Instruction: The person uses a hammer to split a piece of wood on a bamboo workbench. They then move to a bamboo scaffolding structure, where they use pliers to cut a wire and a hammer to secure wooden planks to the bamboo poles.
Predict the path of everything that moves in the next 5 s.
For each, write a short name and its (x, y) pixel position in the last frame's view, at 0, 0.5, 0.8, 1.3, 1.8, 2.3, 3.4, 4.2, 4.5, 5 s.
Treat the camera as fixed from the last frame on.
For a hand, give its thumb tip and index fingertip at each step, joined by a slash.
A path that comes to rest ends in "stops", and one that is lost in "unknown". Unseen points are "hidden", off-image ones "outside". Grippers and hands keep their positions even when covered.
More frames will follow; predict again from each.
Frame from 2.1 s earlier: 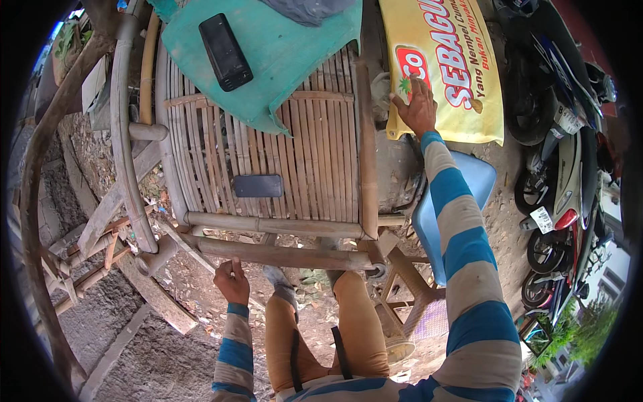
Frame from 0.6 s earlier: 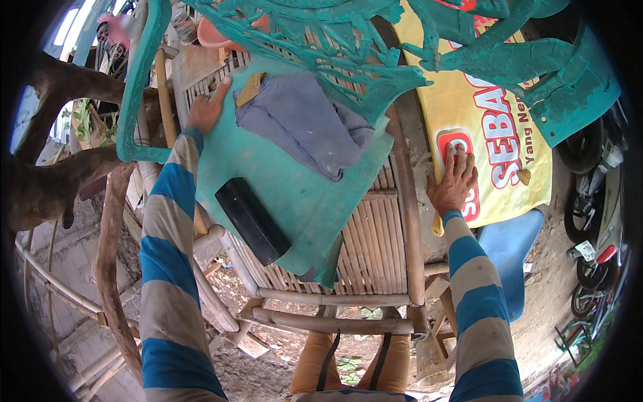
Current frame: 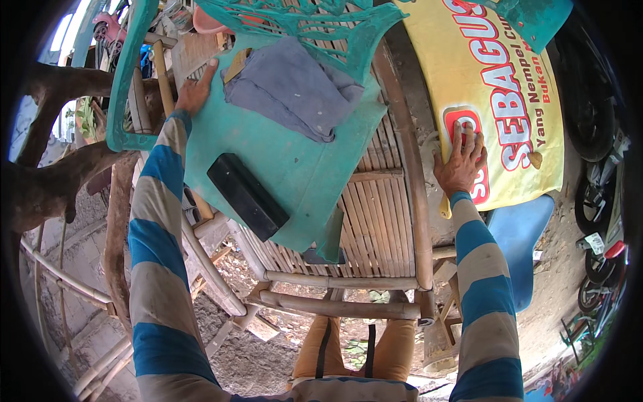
green plastic chair: (281, 141) (254, 153) (250, 149) (286, 133) stops
orange plastic bucket: (213, 20) (213, 20) (213, 20) (213, 20) (243, 4) (242, 5) hidden (391, 308) (394, 285) (391, 284)
wooden-handled hatchet hammer: hidden hidden hidden hidden hidden hidden hidden (410, 287) (410, 287) (389, 282)
left hand: (213, 71)/(204, 70) (186, 103)/(184, 124) (187, 107)/(188, 128) (267, 107)/(256, 100) (291, 4)/(271, 1) (277, 6)/outside (372, 35)/(375, 25) (395, 311)/(400, 309) (400, 303)/(401, 298) (387, 300)/(387, 293)
right hand: (440, 152)/(459, 122) (443, 151)/(461, 122) (445, 155)/(464, 125) (440, 156)/(461, 126) (437, 159)/(460, 132) (431, 159)/(458, 128) (433, 149)/(459, 121) (487, 183)/(488, 168) (422, 291)/(421, 286) (400, 284)/(402, 277)

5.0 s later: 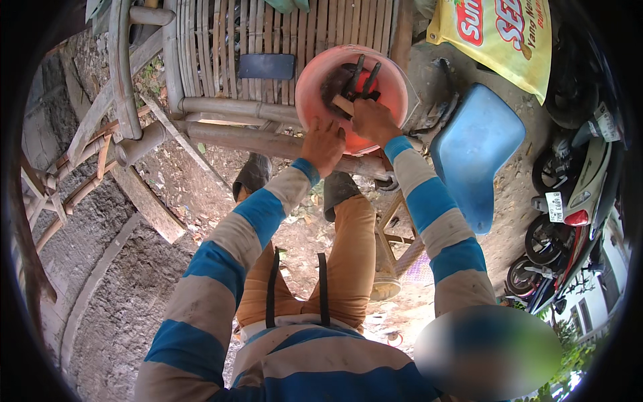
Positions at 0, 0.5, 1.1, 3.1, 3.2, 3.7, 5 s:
orange plastic bucket: (352, 98) (353, 97) (338, 122) stops
wooden-handled hatchet hammer: (347, 105) (402, 153) (448, 187) (408, 208) (401, 206) (398, 221) (337, 287)
long thin wooden slat: (191, 151) (191, 151) (191, 151) (191, 151) (191, 151) (191, 151) (177, 212)
left hand: (334, 144)/(335, 133) (333, 134)/(335, 127) (331, 94)/(332, 93) (178, 120)/(169, 121) (174, 115)/(159, 117) (161, 119)/(156, 114) (161, 211)/(166, 205)
right hand: (358, 119)/(360, 113) (413, 162)/(391, 163) (455, 209)/(426, 191) (407, 217)/(401, 207) (401, 216)/(395, 206) (398, 230)/(392, 218) (343, 286)/(341, 275)

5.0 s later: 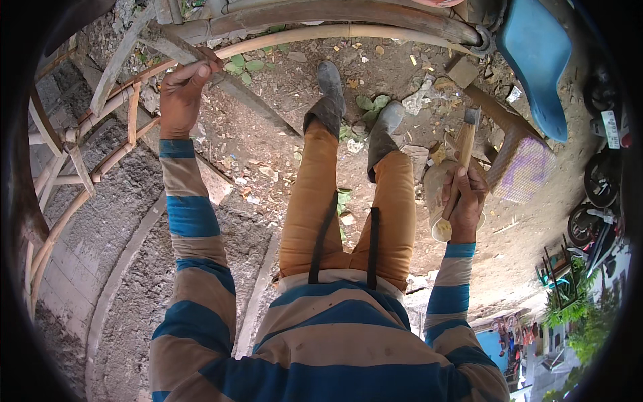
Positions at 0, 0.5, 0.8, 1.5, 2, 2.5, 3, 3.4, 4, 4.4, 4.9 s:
wooden-handled hatchet hammer: (463, 156) (471, 151) (453, 121) outside outside outside outside outside outside outside outside
long thin wooden slat: (226, 82) (269, 102) (284, 78) (290, 57) (289, 15) (291, 10) (291, 10) (276, 14) (284, 20) (286, 17) (286, 70)
left hand: (205, 68)/(213, 63) (265, 54)/(272, 56) (290, 29)/(295, 31) (288, 20)/(281, 7) (282, 9)/(282, 3) (283, 8)/(280, 5) (274, 15)/(271, 18) (267, 22)/(260, 26) (273, 19)/(272, 16) (278, 13)/(276, 10) (274, 19)/(271, 17)
right hand: (463, 167)/(454, 157) (468, 167)/(461, 160) (442, 135)/(446, 130) outside outside outside stops

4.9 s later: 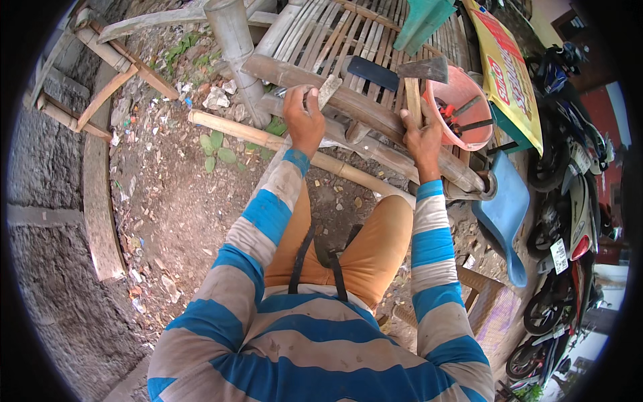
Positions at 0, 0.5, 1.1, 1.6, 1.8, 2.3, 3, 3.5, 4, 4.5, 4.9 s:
wooden-handled hatchet hammer: (413, 97) (413, 97) (412, 98) (407, 96) (390, 95) (357, 89) (346, 92) (359, 99) (382, 98) stops
long thin wooden slat: (281, 156) (284, 148) (283, 148) (281, 148) (283, 146) (282, 150) (278, 157) (278, 158) (323, 91) (290, 135) (266, 158)
left hand: (314, 89)/(311, 86) (311, 77)/(308, 77) (326, 79)/(323, 77) (325, 80)/(323, 78) (325, 81)/(323, 78) (329, 85)/(326, 80) (330, 89)/(328, 84) (330, 89)/(329, 84) (319, 93)/(312, 81) (273, 175)/(258, 164) (253, 176)/(257, 194)
right hand: (403, 112)/(414, 100) (403, 113)/(412, 102) (402, 112)/(414, 99) (399, 111)/(412, 96) (387, 113)/(397, 98) (364, 114)/(371, 92) (363, 115)/(362, 87) (362, 118)/(362, 87) (382, 117)/(392, 98) stops

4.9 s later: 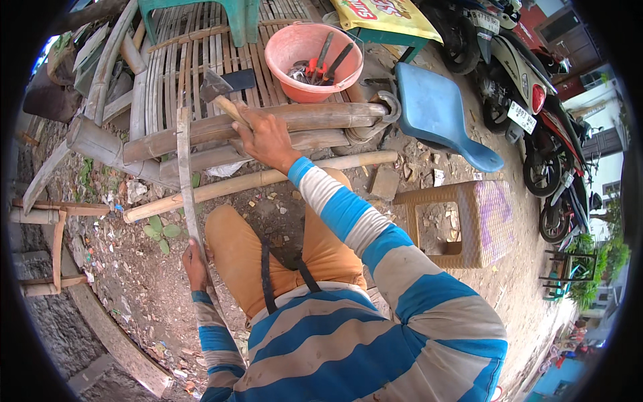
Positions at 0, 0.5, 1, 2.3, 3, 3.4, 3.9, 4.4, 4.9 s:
wooden-handled hatchet hammer: (230, 109) (290, 113) (451, 131) (430, 105) (461, 113) (457, 112) (431, 106) (458, 127) (415, 96)
long thin wooden slat: (191, 216) (213, 212) (296, 180) (300, 165) (301, 167) (306, 169) (306, 167) (297, 169) (257, 164)
left hand: (190, 238)/(205, 249) (203, 244)/(210, 268) (301, 180)/(274, 197) (308, 161)/(279, 186) (309, 167)/(279, 187) (311, 168)/(282, 190) (314, 167)/(282, 188) (285, 161)/(275, 202) (225, 187)/(231, 224)
right hand: (238, 126)/(240, 103) (287, 133)/(298, 111) (445, 145)/(458, 133) (432, 130)/(440, 110) (450, 119)/(471, 104) (448, 123)/(468, 107) (435, 132)/(442, 113) (445, 132)/(443, 142) (394, 99)/(408, 104)

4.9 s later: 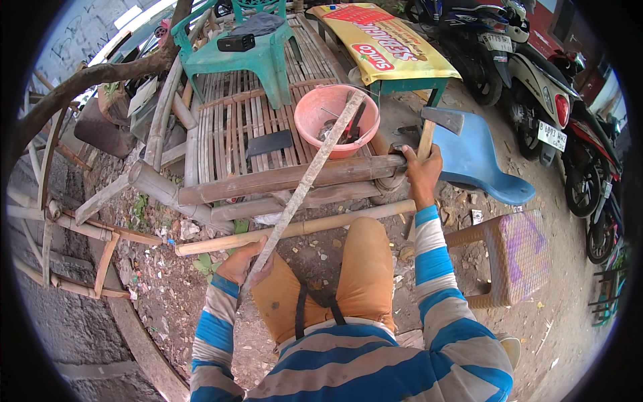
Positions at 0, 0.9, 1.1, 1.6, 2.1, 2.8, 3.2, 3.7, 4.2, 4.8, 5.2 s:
wooden-handled hatchet hammer: (426, 141) (435, 139) (450, 149) (367, 261) (181, 327) (136, 293) (129, 320) (135, 355) (122, 340) (114, 331) (130, 339)
long thin wooden slat: (286, 216) (225, 322) (226, 361) outside hidden (58, 283) (57, 274) (57, 265) (60, 267) (60, 270) (57, 265)
left hand: (260, 233)/(264, 264) (220, 336)/(225, 337) (224, 375)/(230, 377) outside unknown
right hand: (407, 147)/(421, 149) (412, 148)/(443, 146) (429, 185)/(441, 170) (372, 273)/(385, 274) (186, 337)/(193, 341) (137, 298)/(139, 305) (129, 321)/(131, 330) (132, 358)/(139, 367) (123, 343)/(123, 353) (115, 333)/(115, 345) (129, 341)/(132, 350)

